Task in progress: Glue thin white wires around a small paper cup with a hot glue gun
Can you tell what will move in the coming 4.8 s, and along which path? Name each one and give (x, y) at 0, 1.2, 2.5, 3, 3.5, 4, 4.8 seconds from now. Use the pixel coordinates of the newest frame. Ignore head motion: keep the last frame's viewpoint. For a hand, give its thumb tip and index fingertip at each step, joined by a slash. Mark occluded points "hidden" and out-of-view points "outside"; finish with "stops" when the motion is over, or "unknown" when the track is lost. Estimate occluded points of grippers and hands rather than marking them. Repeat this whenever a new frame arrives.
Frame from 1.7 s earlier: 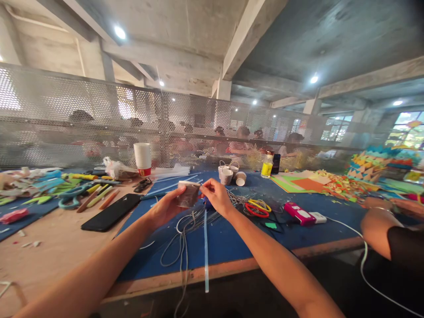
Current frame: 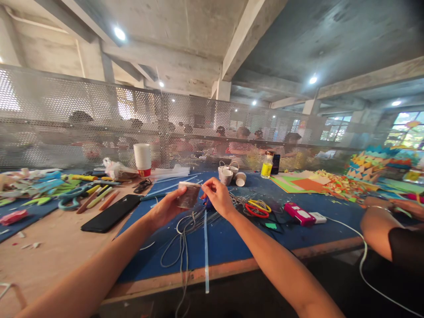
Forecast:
blue hot glue gun: (207, 203) (207, 203) (207, 203) (207, 203) (207, 203) (209, 202) (215, 182)
left hand: (186, 189)/(195, 190) (186, 189)/(196, 190) (196, 198)/(199, 196) (194, 196)/(199, 194) (189, 193)/(194, 188) (186, 193)/(192, 188) (190, 193)/(195, 190)
right hand: (202, 186)/(204, 189) (201, 187)/(203, 190) (200, 190)/(203, 193) (200, 188)/(203, 191) (205, 187)/(203, 190) (219, 208)/(215, 200) (206, 186)/(204, 182)

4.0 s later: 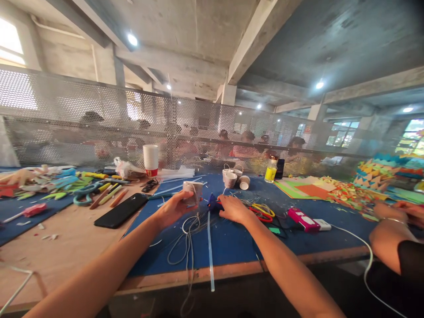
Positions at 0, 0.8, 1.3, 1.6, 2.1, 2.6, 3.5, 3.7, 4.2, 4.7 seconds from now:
blue hot glue gun: (213, 204) (221, 185) (211, 188) (210, 189) (209, 192) (206, 199) stops
right hand: (223, 211)/(220, 203) (212, 188)/(210, 185) (203, 195)/(199, 196) (203, 196)/(200, 195) (203, 202)/(203, 200) (201, 206)/(209, 209) stops

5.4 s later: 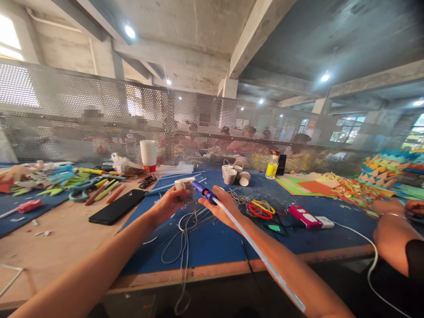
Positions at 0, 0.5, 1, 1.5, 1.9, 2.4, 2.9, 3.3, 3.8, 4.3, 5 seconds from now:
small paper cup wrapped in wire: (184, 188) (184, 188) (184, 188) (184, 186) (186, 188) (188, 192) (191, 193) stops
blue hot glue gun: (206, 193) (206, 192) (208, 189) (213, 196) (210, 203) stops
left hand: (191, 192)/(195, 183) (189, 191)/(194, 184) (190, 191)/(193, 184) (189, 187)/(191, 183) (192, 188)/(196, 185) (195, 190)/(201, 189) (198, 195)/(202, 191) stops
right hand: (200, 200)/(210, 204) (201, 199)/(211, 204) (203, 196)/(209, 198) (218, 204)/(219, 195) (216, 208)/(216, 199) (193, 193)/(197, 192) (203, 190)/(204, 188) (206, 185)/(207, 187) stops

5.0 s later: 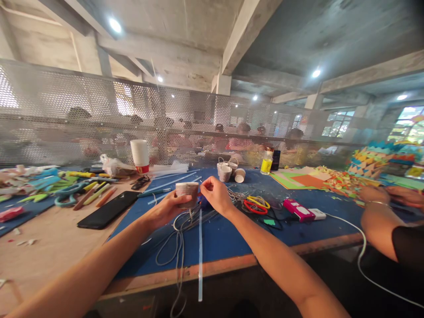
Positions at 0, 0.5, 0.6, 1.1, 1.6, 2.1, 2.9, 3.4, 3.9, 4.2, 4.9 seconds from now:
left hand: (192, 197)/(197, 189) (192, 197)/(198, 189) (192, 198)/(198, 190) (193, 199)/(199, 190) (189, 194)/(197, 185) (189, 190)/(196, 184) (190, 192)/(197, 186) (191, 191)/(196, 187) (188, 190)/(192, 189) (187, 191)/(192, 188) (183, 188)/(188, 184)
right hand: (201, 186)/(203, 188) (201, 187)/(203, 189) (202, 187)/(204, 189) (201, 188)/(203, 190) (201, 183)/(199, 185) (197, 188)/(201, 185) (196, 192)/(197, 192) (197, 193)/(189, 193) (205, 190)/(199, 188) (211, 198)/(210, 196) (209, 202)/(209, 194)

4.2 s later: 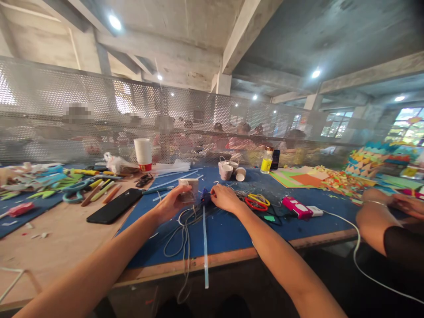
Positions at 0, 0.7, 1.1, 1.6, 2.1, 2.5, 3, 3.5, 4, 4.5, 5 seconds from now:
blue hot glue gun: (207, 198) (205, 194) (212, 177) (213, 177) (215, 176) (217, 176) (209, 184) (204, 189) stops
right hand: (214, 196)/(212, 194) (212, 199)/(212, 192) (210, 183)/(213, 183) (209, 184)/(211, 185) (210, 181)/(208, 186) (211, 181)/(208, 186) (203, 192)/(204, 193) (200, 197)/(206, 198) stops

